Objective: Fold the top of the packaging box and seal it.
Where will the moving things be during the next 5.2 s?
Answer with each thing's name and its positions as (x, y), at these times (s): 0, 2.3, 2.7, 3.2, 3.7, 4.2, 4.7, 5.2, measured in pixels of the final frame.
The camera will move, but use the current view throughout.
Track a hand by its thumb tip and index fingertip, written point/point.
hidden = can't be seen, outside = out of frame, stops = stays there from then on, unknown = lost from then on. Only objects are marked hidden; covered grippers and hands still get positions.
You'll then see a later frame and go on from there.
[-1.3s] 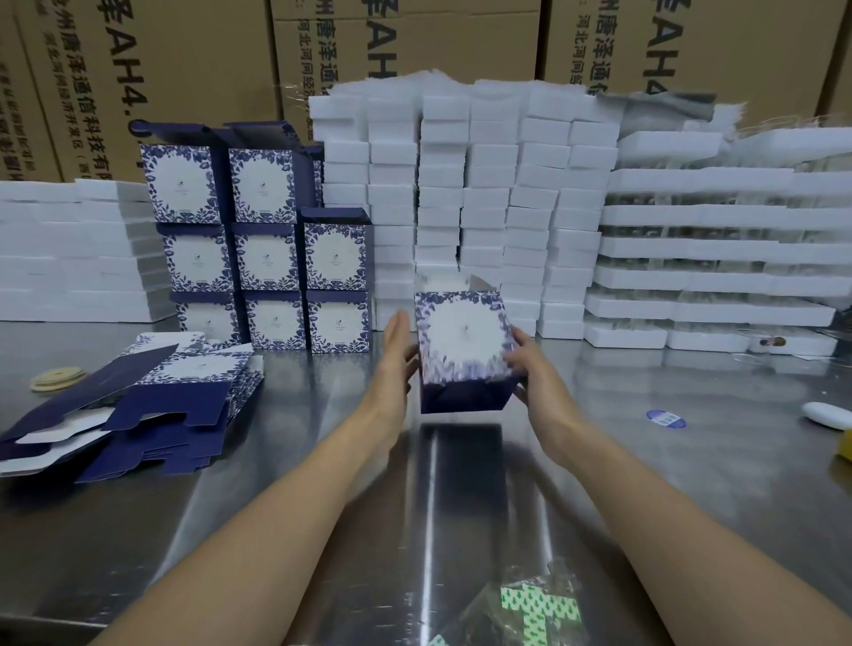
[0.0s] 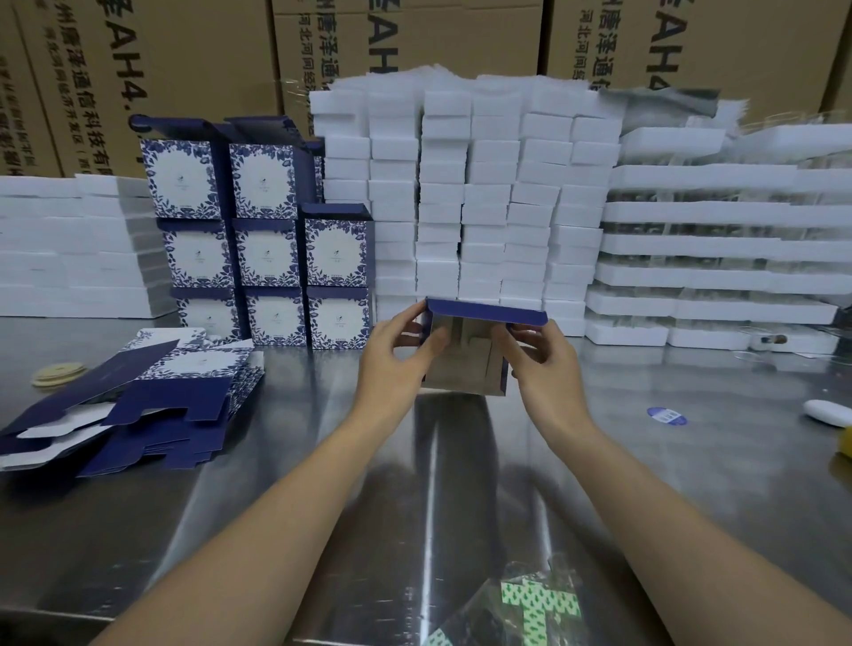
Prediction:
navy and white floral packaging box: (469, 346) (537, 370) (518, 354) (491, 349) (440, 325) (470, 298) (489, 293) (487, 286)
left hand: (441, 327)/(430, 303) (481, 345)/(495, 344) (467, 321)/(459, 298) (467, 342)/(445, 306) (418, 350)/(402, 337) (455, 333)/(437, 343) (468, 352)/(480, 359) (458, 336)/(467, 354)
right hand: (502, 323)/(510, 317) (496, 386)/(492, 376) (494, 339)/(480, 324) (476, 329)/(463, 304) (447, 369)/(439, 369) (460, 344)/(441, 370) (474, 347)/(459, 362) (461, 342)/(457, 372)

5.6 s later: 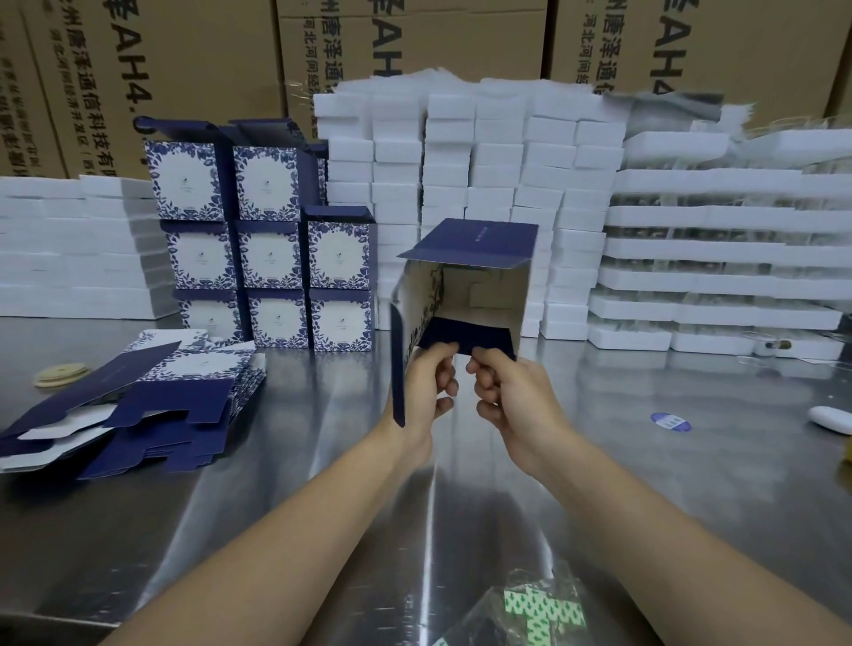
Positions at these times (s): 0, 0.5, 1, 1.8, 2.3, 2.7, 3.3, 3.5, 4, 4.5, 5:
navy and white floral packaging box: (471, 290) (469, 292) (473, 303) (476, 284) (489, 290) (461, 300) (472, 348) (469, 346) (477, 353) (470, 358) (498, 309)
left hand: (457, 348)/(447, 374) (447, 350)/(443, 375) (432, 345)/(425, 373) (437, 343)/(432, 368) (453, 350)/(445, 373) (443, 349)/(438, 374) (444, 366)/(434, 389) (433, 316)/(430, 386) (452, 332)/(430, 384) (456, 336)/(446, 300) (458, 342)/(447, 372)
right hand: (472, 354)/(472, 374) (466, 355)/(462, 373) (474, 360)/(476, 376) (477, 359)/(479, 374) (472, 362)/(475, 366) (457, 359)/(460, 369) (521, 302)/(511, 292) (516, 307)/(494, 310) (490, 352)/(516, 334) (475, 391)/(478, 419) (491, 346)/(487, 373)

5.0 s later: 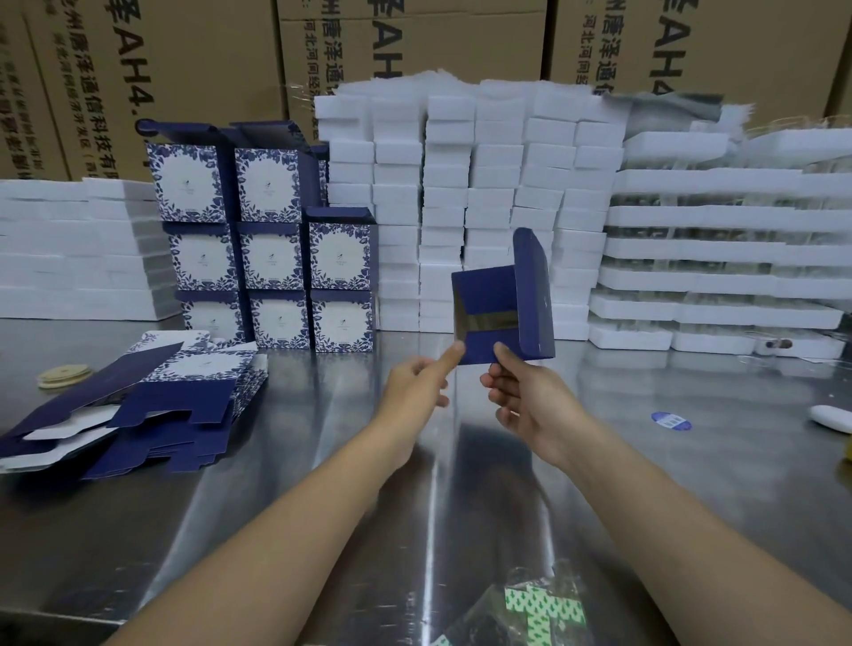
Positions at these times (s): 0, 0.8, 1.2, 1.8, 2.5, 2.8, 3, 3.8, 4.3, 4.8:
navy and white floral packaging box: (498, 309) (484, 305) (484, 298) (483, 297) (467, 301) (469, 305) (475, 297) (465, 300) (455, 308) (467, 356)
left hand: (458, 342)/(448, 372) (458, 353)/(454, 379) (446, 361)/(447, 377) (449, 358)/(449, 376) (454, 354)/(455, 364) (459, 357)/(467, 370) (458, 356)/(466, 371) (478, 359)/(482, 381) (424, 344)/(416, 360) (408, 311)/(431, 320)
right hand: (491, 346)/(488, 372) (494, 349)/(487, 370) (519, 341)/(505, 369) (511, 347)/(500, 373) (490, 354)/(482, 373) (499, 360)/(486, 372) (487, 358)/(474, 377) (491, 362)/(481, 376) (482, 381)/(503, 346) (493, 335)/(504, 315)

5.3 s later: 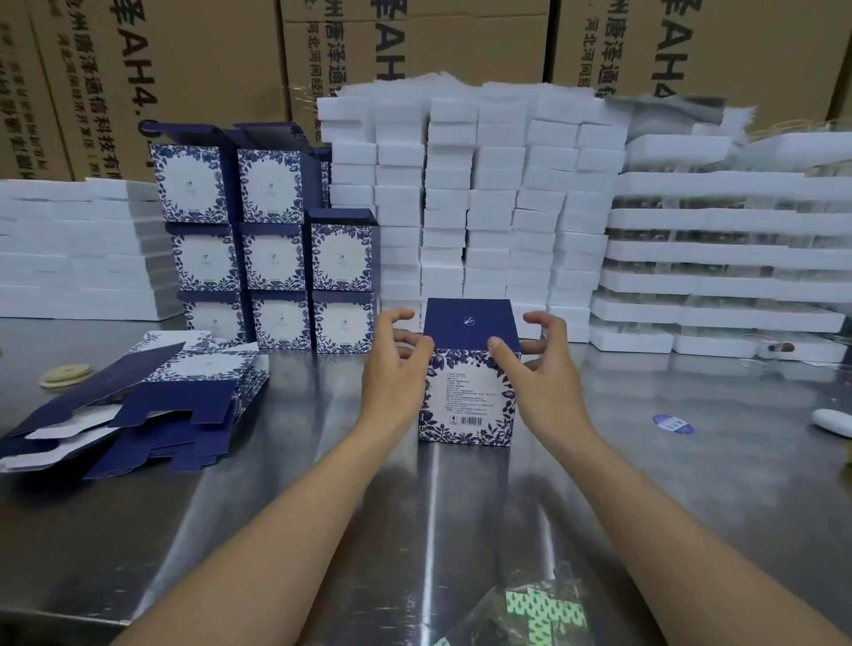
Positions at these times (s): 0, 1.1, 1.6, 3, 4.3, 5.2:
left hand: (426, 337)/(417, 314) (467, 349)/(465, 344) (457, 352)/(455, 345) (432, 347)/(430, 326) (463, 357)/(465, 349) (456, 358)/(458, 358)
right hand: (495, 335)/(521, 316) (484, 351)/(478, 349) (491, 353)/(487, 346) (510, 350)/(505, 347) (480, 353)/(473, 347) (490, 360)/(487, 364)

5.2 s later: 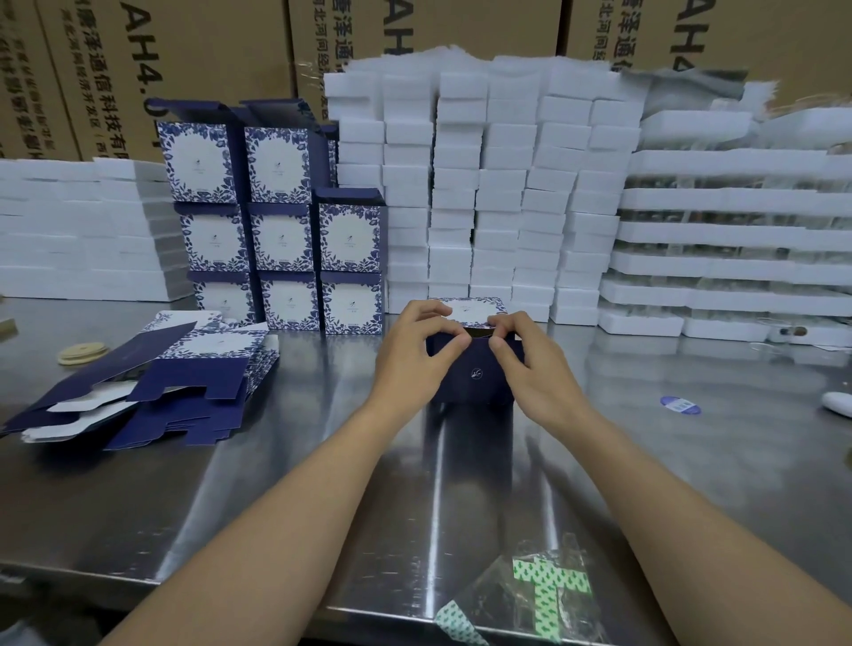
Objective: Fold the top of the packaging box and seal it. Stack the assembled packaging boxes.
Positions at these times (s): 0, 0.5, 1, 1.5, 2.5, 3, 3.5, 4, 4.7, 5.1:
navy and white floral packaging box: (473, 353) (471, 352) (470, 350) (465, 352) (457, 353) (459, 331) (418, 336) (398, 329) (367, 145) (371, 155)
left hand: (465, 337)/(467, 338) (457, 337)/(459, 341) (444, 330)/(448, 332) (452, 339)/(443, 314) (442, 331)/(427, 304) (443, 328)/(464, 268) (440, 327)/(432, 315) (420, 346)/(407, 301) (381, 153)/(369, 108) (386, 159)/(372, 125)
right hand: (499, 339)/(496, 343) (504, 333)/(496, 341) (512, 336)/(506, 336) (498, 350)/(507, 324) (524, 361)/(501, 321) (440, 387)/(472, 279) (432, 396)/(443, 317) (449, 411)/(444, 352) (440, 416)/(431, 370) (437, 398)/(430, 360)

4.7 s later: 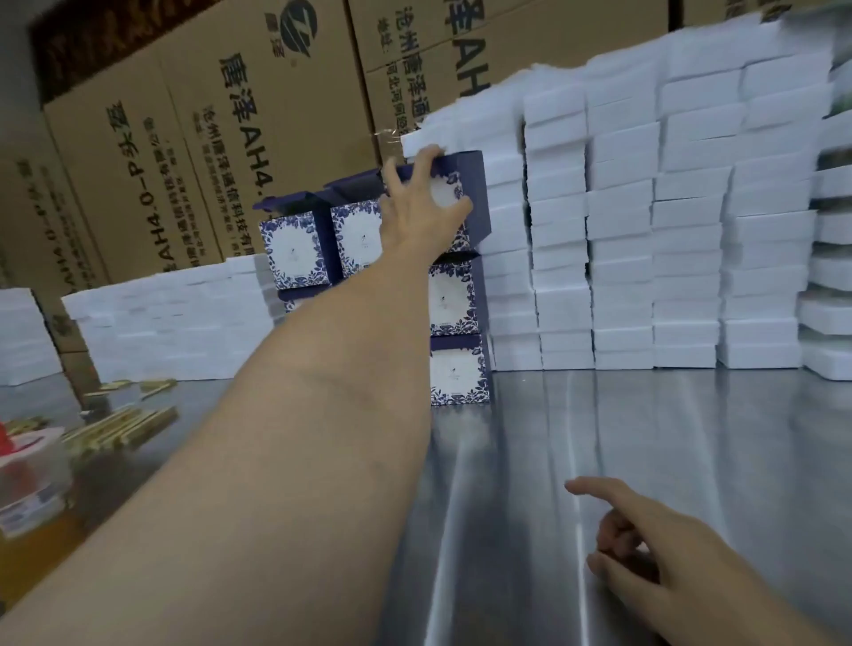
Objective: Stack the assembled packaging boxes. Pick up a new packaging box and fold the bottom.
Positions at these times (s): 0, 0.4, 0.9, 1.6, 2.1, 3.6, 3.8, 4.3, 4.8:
navy and white floral packaging box: (442, 204) (450, 212) (433, 218) (416, 226) stops
flat navy and white floral box blank: hidden hidden hidden (237, 492) (511, 386) (678, 440) (705, 435) (668, 430) (706, 459)
left hand: (462, 205)/(443, 160) (470, 209)/(450, 176) (453, 209)/(431, 170) (358, 470)/(346, 457) (484, 293)/(484, 319) (562, 388)/(561, 385) (590, 377)/(603, 362) (505, 349)/(538, 376) (643, 429)/(700, 487)
right hand: (581, 553)/(559, 487) (572, 522)/(555, 466) (565, 537)/(561, 485) (599, 573)/(574, 543) (675, 428)/(661, 414) (746, 385)/(757, 424) (752, 389)/(733, 347) (805, 344)/(760, 364) (701, 374)/(629, 393)

